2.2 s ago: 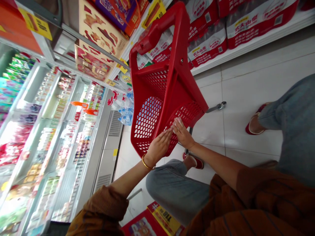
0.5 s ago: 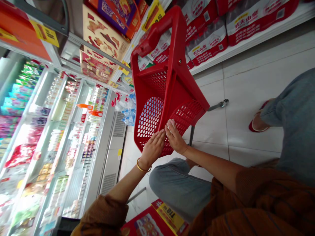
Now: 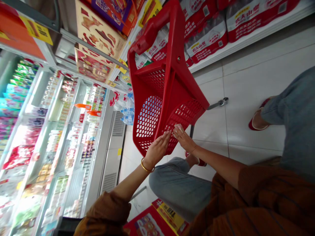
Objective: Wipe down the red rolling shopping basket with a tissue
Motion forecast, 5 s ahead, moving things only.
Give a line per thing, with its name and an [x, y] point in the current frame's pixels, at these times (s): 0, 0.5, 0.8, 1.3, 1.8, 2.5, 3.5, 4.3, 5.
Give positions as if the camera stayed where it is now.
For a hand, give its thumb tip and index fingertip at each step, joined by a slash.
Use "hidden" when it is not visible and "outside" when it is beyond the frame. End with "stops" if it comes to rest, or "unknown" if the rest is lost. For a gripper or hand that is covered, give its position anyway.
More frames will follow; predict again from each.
white tissue: [177, 128] [182, 134] [178, 133] [172, 131] [167, 130] [175, 134] [166, 136] [177, 140] [173, 141]
left hand: [167, 145]/[172, 135] [170, 149]/[175, 139] [169, 149]/[173, 140] [162, 150]/[167, 141] [161, 149]/[165, 140] [166, 151]/[171, 141] [162, 157]/[166, 147] [165, 157]/[169, 148] [167, 159]/[171, 151]
right hand: [177, 136]/[173, 131] [182, 138]/[180, 131] [177, 139]/[178, 129] [170, 140]/[168, 131] [167, 140]/[163, 135] [177, 141]/[169, 139] [167, 144]/[158, 142] [181, 146]/[172, 144] [175, 149]/[167, 147]

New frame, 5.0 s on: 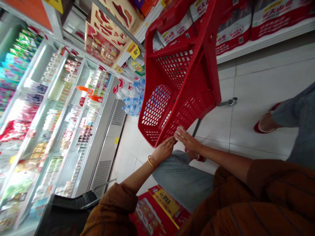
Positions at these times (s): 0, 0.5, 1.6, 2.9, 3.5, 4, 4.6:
white tissue: [180, 131] [175, 129] [181, 135] [181, 139] [172, 138] [177, 137] [166, 133]
left hand: [171, 148]/[176, 140] [169, 148]/[174, 140] [170, 151]/[174, 144] [168, 153]/[173, 146] [167, 154]/[171, 147] [165, 152]/[169, 145] [163, 148]/[165, 140]
right hand: [181, 139]/[174, 136] [177, 137]/[169, 136] [184, 142]/[175, 142] [184, 145]/[176, 146] [173, 145]/[165, 145] [180, 143]/[172, 144] [170, 140]/[162, 143]

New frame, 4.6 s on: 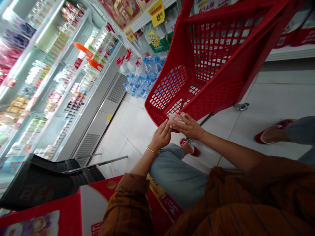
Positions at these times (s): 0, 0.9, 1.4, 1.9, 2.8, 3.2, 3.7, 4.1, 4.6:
red rolling shopping basket: [204, 74] [204, 74] [204, 73] [205, 74] [202, 78] [201, 79] [198, 83] [199, 79] [199, 78]
white tissue: [176, 119] [187, 106] [190, 104] [202, 92] [200, 92] [201, 92] [207, 87] [207, 86] [203, 91]
left hand: [169, 133]/[174, 125] [170, 132]/[176, 124] [185, 117]/[180, 106] [189, 114]/[182, 103] [195, 103]/[191, 92] [197, 100]/[192, 91] [199, 98]/[194, 93] [197, 98]/[194, 96] [200, 96]/[203, 95]
right hand: [178, 127]/[169, 128] [193, 113]/[181, 109] [188, 114]/[180, 110] [205, 95]/[196, 93] [199, 98]/[193, 94] [203, 95]/[196, 93] [213, 87]/[203, 85] [212, 86]/[204, 85] [208, 94]/[202, 90]

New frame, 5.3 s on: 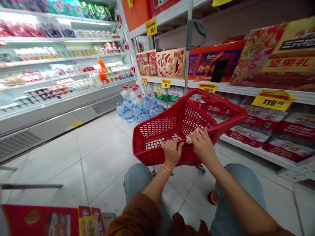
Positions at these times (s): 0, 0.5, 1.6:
left hand: [182, 143]/[179, 142] [179, 144]/[176, 144] [190, 147]/[186, 140]

